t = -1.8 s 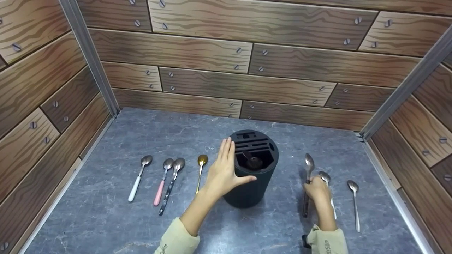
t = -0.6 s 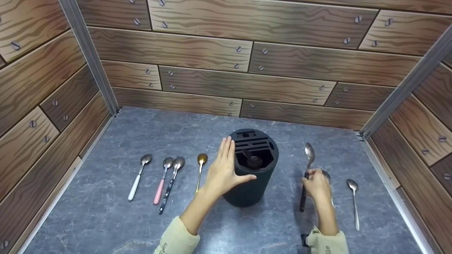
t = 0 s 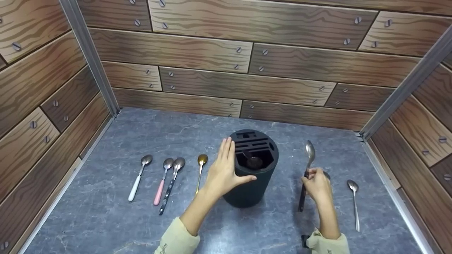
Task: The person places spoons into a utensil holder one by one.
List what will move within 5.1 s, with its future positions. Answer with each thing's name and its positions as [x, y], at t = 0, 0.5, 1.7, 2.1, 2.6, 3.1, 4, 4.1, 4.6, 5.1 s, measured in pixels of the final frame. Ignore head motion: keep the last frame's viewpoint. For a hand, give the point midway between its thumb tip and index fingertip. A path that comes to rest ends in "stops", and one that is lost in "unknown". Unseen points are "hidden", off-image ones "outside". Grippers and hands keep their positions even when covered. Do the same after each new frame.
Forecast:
long black-handled spoon: [306, 176] [306, 172] [309, 165] [308, 164] [307, 161] [307, 155] [306, 142] [307, 141] [301, 137] [296, 135]
right hand: [310, 177] [309, 174] [312, 166] [310, 166] [309, 164] [309, 159] [306, 148] [306, 147] [300, 144] [295, 142]

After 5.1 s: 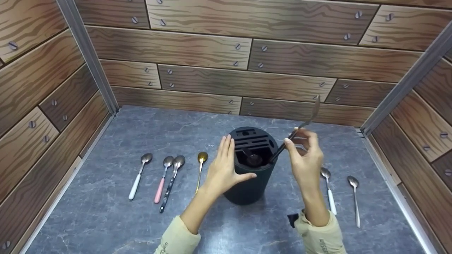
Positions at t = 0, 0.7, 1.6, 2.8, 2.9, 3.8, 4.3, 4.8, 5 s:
long black-handled spoon: [295, 132] [269, 145] [247, 147] stops
right hand: [295, 139] [274, 151] [280, 151] [300, 157] [302, 159] [316, 169] [324, 175] [331, 184] [332, 187]

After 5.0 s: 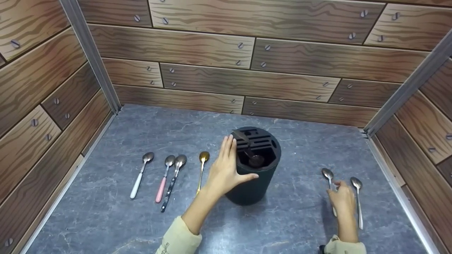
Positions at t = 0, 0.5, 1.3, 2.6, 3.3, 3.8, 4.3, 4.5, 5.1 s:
white-handled spoon: [332, 192] [332, 193] [332, 193] [327, 190] [326, 189] [326, 188] [325, 187] stops
right hand: [335, 188] [336, 195] [337, 198] [331, 195] [331, 193] [330, 193] [328, 191] stops

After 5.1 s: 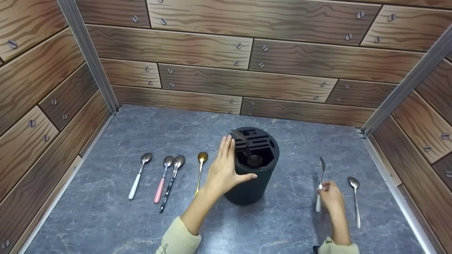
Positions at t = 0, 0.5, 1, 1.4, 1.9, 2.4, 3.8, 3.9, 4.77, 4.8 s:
white-handled spoon: [321, 184] [321, 181] [322, 177] [321, 171] [318, 168] [316, 166] [304, 142] [303, 141] [293, 133] [293, 133]
right hand: [325, 189] [325, 186] [325, 182] [324, 176] [320, 173] [318, 171] [306, 150] [305, 149] [295, 141] [294, 141]

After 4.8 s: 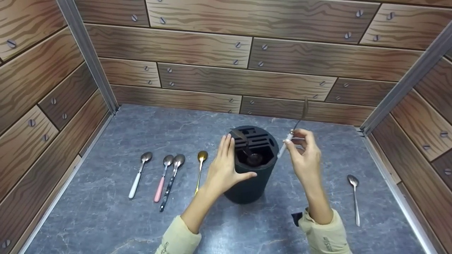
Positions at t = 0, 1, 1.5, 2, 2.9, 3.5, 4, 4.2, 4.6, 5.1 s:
white-handled spoon: [292, 131] [275, 135] [264, 154] stops
right hand: [294, 140] [278, 142] [280, 148] [281, 150] [294, 154] [303, 158] [313, 162] [317, 163] [325, 164] [332, 167]

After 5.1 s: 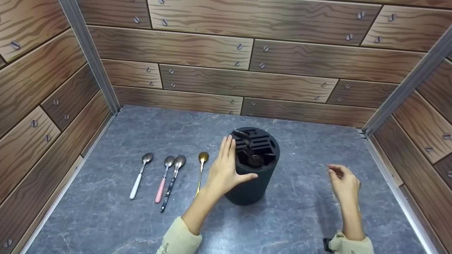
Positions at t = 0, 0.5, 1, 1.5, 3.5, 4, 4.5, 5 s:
slim all-silver spoon: [358, 203] [358, 203] [358, 203] [358, 203] [354, 198] [351, 191] [344, 184] [340, 179]
right hand: [333, 169] [338, 171] [345, 176] [351, 186] [358, 196] [353, 188] [348, 181] [344, 176]

